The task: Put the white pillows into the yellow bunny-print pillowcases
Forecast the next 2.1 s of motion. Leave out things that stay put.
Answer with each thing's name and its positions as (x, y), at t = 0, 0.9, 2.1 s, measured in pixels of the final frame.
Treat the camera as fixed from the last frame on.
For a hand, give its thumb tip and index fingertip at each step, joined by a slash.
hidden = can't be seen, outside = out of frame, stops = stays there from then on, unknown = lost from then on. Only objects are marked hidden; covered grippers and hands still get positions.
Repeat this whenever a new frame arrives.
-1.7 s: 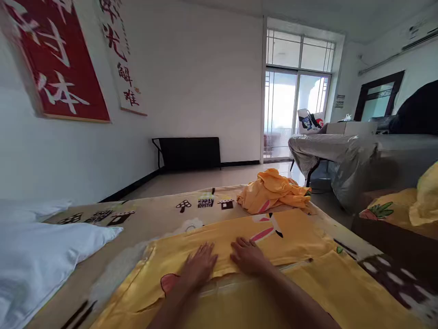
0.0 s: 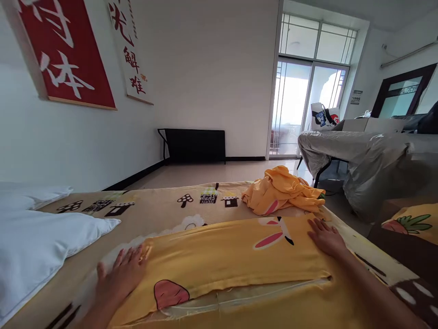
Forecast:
left hand: (139, 258)/(142, 244) (147, 309)/(163, 286) (257, 282)/(253, 253)
right hand: (311, 232)/(311, 221) (314, 264)/(309, 248) outside/(246, 318)

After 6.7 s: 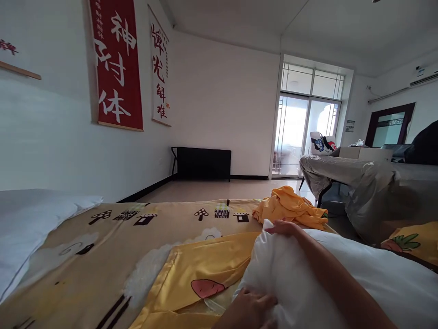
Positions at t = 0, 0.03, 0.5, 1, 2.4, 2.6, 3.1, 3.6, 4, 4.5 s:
white pillow: (335, 279) (335, 279) (344, 291) (365, 323) (356, 258) (347, 281) (346, 295) (341, 296) (337, 280) (347, 284)
yellow bunny-print pillowcase: (205, 283) (205, 283) (205, 283) (205, 283) (256, 316) outside stops
left hand: (273, 324)/(280, 307) (273, 319)/(279, 306) (273, 305)/(281, 292) (245, 295)/(251, 288) outside/(270, 307) (250, 299)/(238, 247) (266, 287)/(254, 256) (245, 255)/(243, 265) (247, 259)/(247, 269) (245, 264)/(246, 263)
right hand: (267, 228)/(269, 228) (267, 228)/(269, 228) (270, 251)/(273, 254) outside/(249, 326) (279, 220)/(283, 224) (271, 247)/(269, 251) (272, 288)/(255, 267) (260, 307)/(258, 271) (254, 289)/(250, 241) (279, 252)/(289, 259)

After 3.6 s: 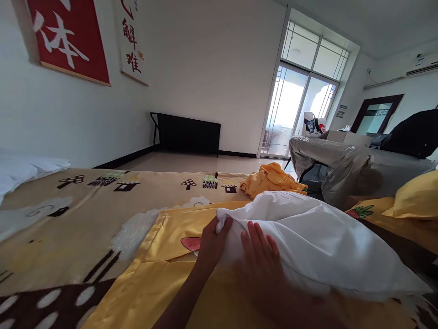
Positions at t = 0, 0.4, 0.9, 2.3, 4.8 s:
white pillow: (311, 245) (310, 234) (317, 236) (312, 237) (350, 208)
yellow bunny-print pillowcase: (222, 279) (222, 279) (222, 279) (222, 279) (269, 271)
left hand: (232, 217)/(229, 225) (234, 220)/(233, 228) (232, 223)/(232, 224) (232, 240)/(229, 244) (295, 298)/(289, 282)
right hand: (243, 256)/(244, 228) (238, 243)/(237, 205) (264, 214)/(272, 220) (267, 224)/(273, 231) (274, 191)/(275, 185)

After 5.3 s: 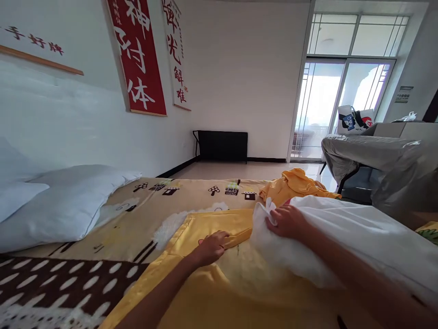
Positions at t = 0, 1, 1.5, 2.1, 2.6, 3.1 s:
white pillow: (346, 242) (310, 240) (323, 248) (331, 251) (338, 273) (341, 286)
yellow bunny-print pillowcase: (236, 274) (219, 284) (223, 298) outside outside (216, 318)
left hand: (220, 251)/(230, 243) (224, 227)/(231, 223) (227, 247)/(232, 246) (236, 294)/(219, 300) (226, 254)/(214, 267) (230, 267)/(218, 280)
right hand: (268, 218)/(275, 219) (229, 238)/(230, 238) (226, 239)/(229, 233) (226, 241)/(228, 237) (248, 277)/(236, 280) (246, 284)/(237, 281)

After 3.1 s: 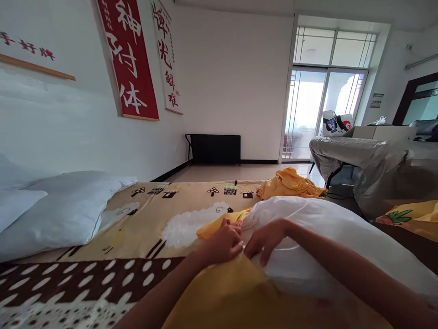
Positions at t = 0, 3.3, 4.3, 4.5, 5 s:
white pillow: (325, 249) (289, 232) (291, 211) (296, 214) (291, 229)
yellow bunny-print pillowcase: (233, 283) (213, 256) (248, 273) (246, 258) (237, 266)
left hand: (241, 244)/(232, 254) (211, 196)/(213, 192) (266, 245)/(258, 248) (254, 224)/(245, 227) (222, 220)/(225, 214)
right hand: (254, 257)/(246, 257) (289, 266)/(270, 252) (254, 216)/(246, 215) (264, 237)/(258, 241) (274, 264)/(258, 257)

